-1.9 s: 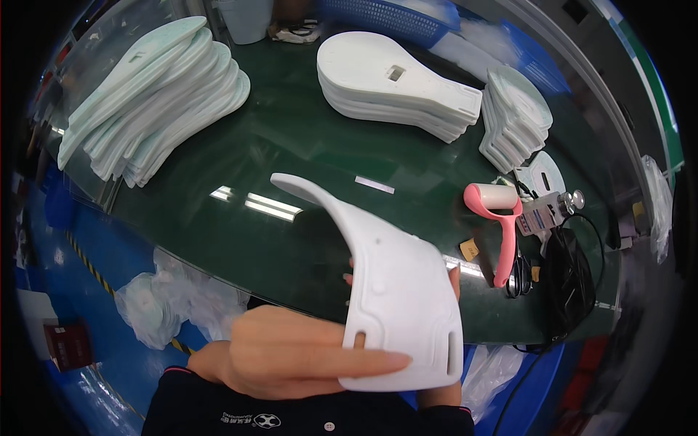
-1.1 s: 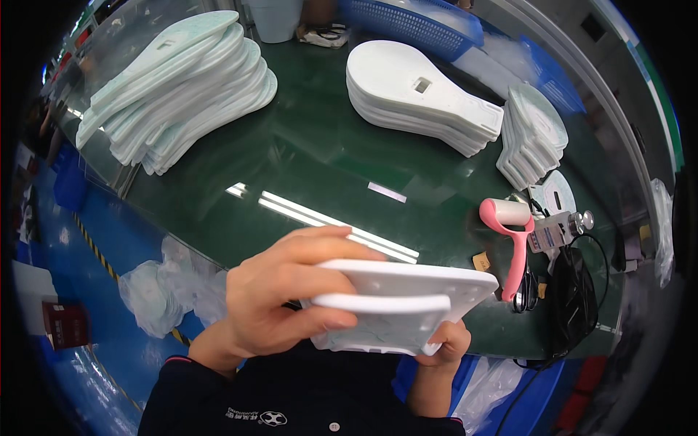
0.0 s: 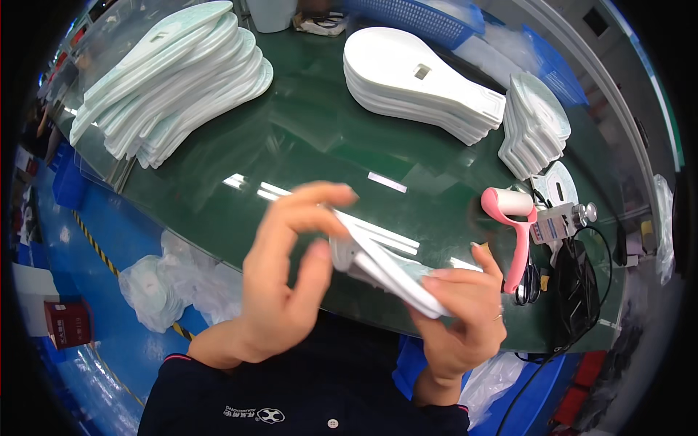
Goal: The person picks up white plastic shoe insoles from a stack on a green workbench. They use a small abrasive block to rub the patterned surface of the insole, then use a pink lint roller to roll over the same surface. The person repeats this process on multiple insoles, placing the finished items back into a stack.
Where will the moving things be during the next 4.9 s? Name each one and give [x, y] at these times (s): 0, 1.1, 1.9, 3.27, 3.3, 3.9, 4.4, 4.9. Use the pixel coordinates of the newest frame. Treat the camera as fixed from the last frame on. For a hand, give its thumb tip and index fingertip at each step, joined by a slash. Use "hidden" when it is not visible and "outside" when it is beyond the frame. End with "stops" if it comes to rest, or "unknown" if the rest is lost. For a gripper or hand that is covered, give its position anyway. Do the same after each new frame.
white insole with teal leaf pattern: [384, 270] [405, 300] [352, 286] [353, 295] [352, 291] [354, 285] [349, 290] [351, 290]
pink lint roller: [515, 222] [515, 222] [530, 219] [521, 229] stops
left hand: [324, 247]/[334, 219] [360, 338]/[383, 306] [342, 320]/[364, 312] [321, 351]/[336, 331] [327, 354]/[335, 331] [345, 332]/[352, 307] [342, 338]/[346, 312] [342, 332]/[351, 312]
right hand: [414, 293]/[433, 285] [449, 299]/[459, 292] [536, 241]/[531, 241] [532, 246]/[528, 242] [531, 246]/[527, 243] [478, 258]/[490, 248] [480, 258]/[491, 247] [499, 254]/[502, 254]

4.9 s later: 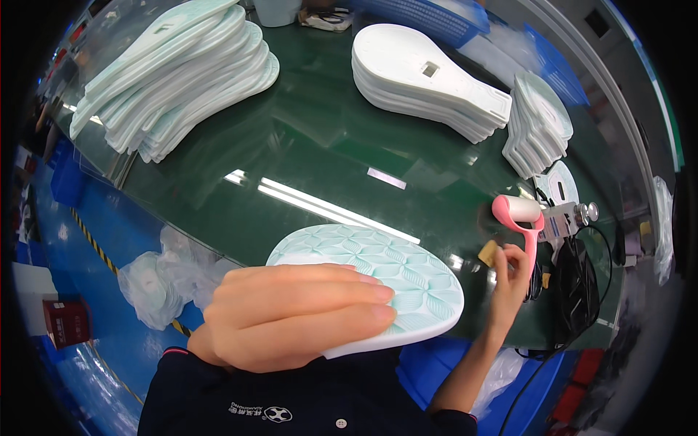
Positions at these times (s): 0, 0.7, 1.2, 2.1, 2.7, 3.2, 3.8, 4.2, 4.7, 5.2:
white insole with teal leaf pattern: [366, 286] [389, 286] [388, 290] [400, 297] [401, 297] [394, 295] [376, 301] [385, 321] [410, 294] [428, 269]
small tan abrasive block: [489, 254] [446, 376] [480, 349] [502, 358] [492, 372] [534, 312] [489, 244] stops
left hand: [357, 328]/[368, 308] [397, 330]/[400, 309] [371, 331]/[383, 314] [353, 339]/[387, 318] [358, 337]/[387, 317] [359, 336]/[389, 308] [344, 337]/[310, 261] [328, 399]/[318, 266] [393, 321]/[404, 287] [341, 297]/[328, 265]
right hand: [502, 250]/[505, 250] [391, 346]/[451, 346] [436, 321]/[480, 327] [479, 340]/[522, 330] [448, 338]/[500, 341] [520, 295]/[541, 295] [414, 343]/[435, 311] [453, 338]/[453, 328] [416, 333]/[424, 330] [425, 321]/[468, 265]

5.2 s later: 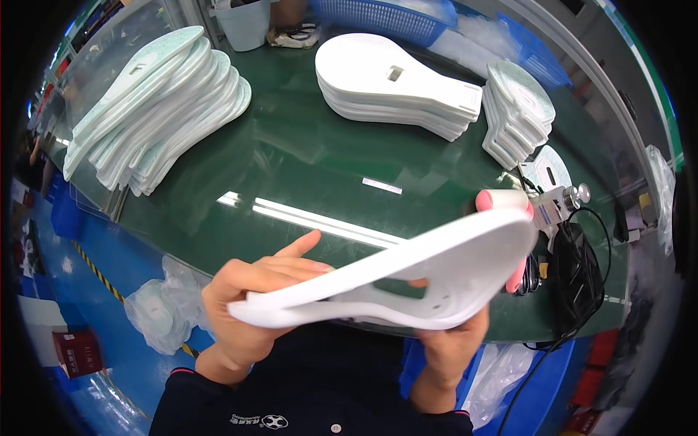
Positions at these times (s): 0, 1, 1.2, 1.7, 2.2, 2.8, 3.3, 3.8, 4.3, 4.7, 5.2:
white insole with teal leaf pattern: [398, 278] [373, 303] [377, 303] [384, 278] [386, 307] [376, 295] [349, 298] [341, 281] [328, 274] [325, 278] [328, 292]
pink lint roller: [509, 216] [509, 216] [509, 216] [509, 216] [509, 216] [509, 216] [507, 219] [542, 261] [474, 348] [516, 238] [511, 216]
left hand: [308, 311]/[293, 282] [338, 287]/[340, 273] [345, 290]/[345, 275] [326, 293]/[313, 287] [353, 330]/[344, 327] [361, 330]/[359, 319] [326, 340]/[349, 311] [335, 323]/[349, 297] [325, 314]/[345, 286] [321, 321]/[334, 295] [315, 335]/[317, 312]
right hand: [404, 329]/[447, 269] [395, 339]/[430, 301] [396, 338]/[434, 303] [416, 300]/[454, 238] [423, 302]/[438, 242] [484, 360]/[466, 308] [516, 237]/[542, 215] [565, 280]/[560, 262] [495, 376]/[504, 338] [535, 256]/[534, 249] [513, 243]/[524, 233]

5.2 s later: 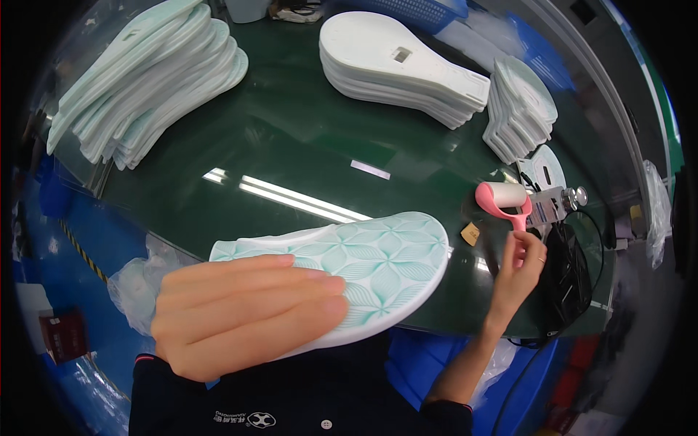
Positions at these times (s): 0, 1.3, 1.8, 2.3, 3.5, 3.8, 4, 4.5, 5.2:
white insole with teal leaf pattern: [336, 278] [369, 286] [363, 286] [361, 286] [365, 298] [367, 299] [370, 300] [370, 302] [352, 307]
small tan abrasive block: [470, 233] [452, 388] [439, 380] [502, 270] [483, 361] [485, 354] [480, 355] [483, 350] [456, 243]
left hand: [319, 326]/[323, 301] [366, 342]/[377, 319] [351, 338]/[370, 315] [344, 332]/[349, 308] [339, 345]/[334, 324] [343, 342]/[335, 323] [347, 345]/[339, 322] [320, 352]/[347, 325] [269, 352]/[272, 331]
right hand: [509, 239]/[521, 231] [399, 373]/[452, 354] [387, 372]/[414, 360] [494, 256]/[501, 252] [434, 351]/[478, 336] [437, 341]/[480, 326] [433, 339]/[476, 326] [441, 332]/[475, 324] [474, 255]/[500, 233]

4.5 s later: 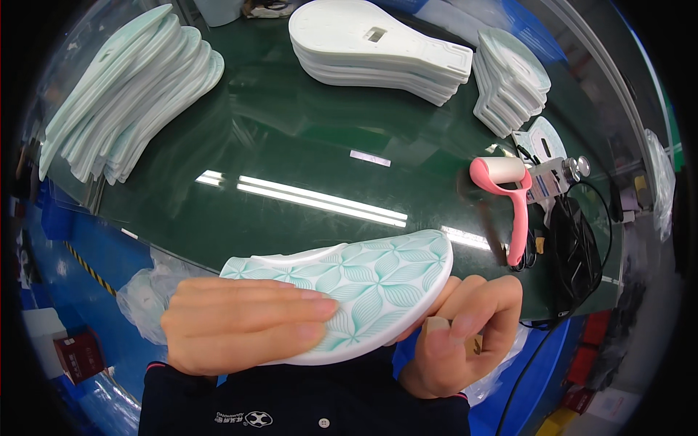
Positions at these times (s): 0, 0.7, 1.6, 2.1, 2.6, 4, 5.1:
white insole with teal leaf pattern: [340, 294] [320, 302] [322, 320] [316, 306] [315, 260] [322, 270] [341, 305]
small tan abrasive block: [473, 344] [449, 224] [449, 224] [449, 224] [449, 224] [417, 394] [475, 370]
left hand: [293, 349]/[313, 321] [235, 351]/[238, 330] [303, 341]/[287, 301] [276, 347]/[279, 340] [290, 296]/[282, 288] [329, 350]/[338, 343] [307, 341]/[295, 328]
right hand: [421, 325]/[462, 315] [467, 235]/[493, 208] [370, 338]/[410, 318] [436, 338]/[432, 345] [443, 247]/[470, 207] [369, 367]/[425, 356] [435, 349]/[487, 333]

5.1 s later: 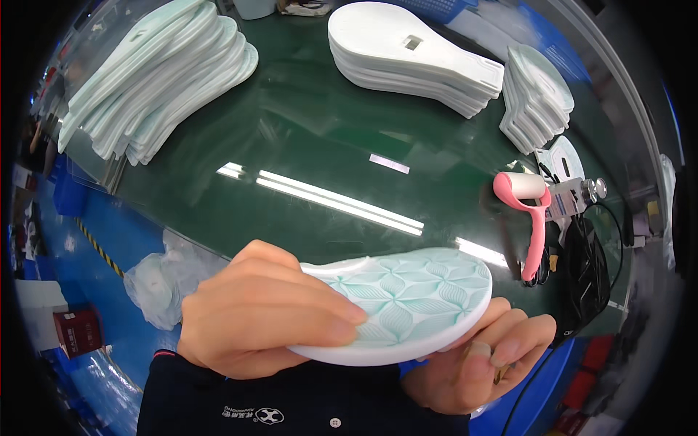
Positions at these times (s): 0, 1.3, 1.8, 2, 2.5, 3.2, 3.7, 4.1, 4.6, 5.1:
white insole with teal leaf pattern: [376, 305] [349, 262] [345, 264] [345, 292] [339, 303] [374, 313] [371, 321] [378, 303] [361, 259] [367, 294]
pink lint roller: [529, 208] [495, 296] [514, 286] [532, 303] [537, 212] [522, 217] stops
small tan abrasive block: [501, 373] hidden [473, 233] [473, 233] [473, 233] [473, 233] [473, 233] [473, 233] [473, 233] [487, 264]
left hand: [336, 340]/[330, 326] [322, 295]/[325, 290] [298, 302]/[305, 297] [297, 320]/[289, 325] [292, 331]/[280, 322] [354, 379]/[311, 308] [344, 354]/[337, 323] [339, 340]/[341, 316] [330, 277]/[338, 253] [333, 332]/[354, 321]
right hand: [461, 353]/[509, 341] [537, 319]/[542, 304] [536, 314]/[551, 297] [547, 312]/[560, 302] [552, 245]/[560, 226] [390, 349]/[401, 322] [403, 370]/[409, 337] [394, 384]/[430, 309] [484, 241]/[497, 226] [497, 264]/[511, 256]

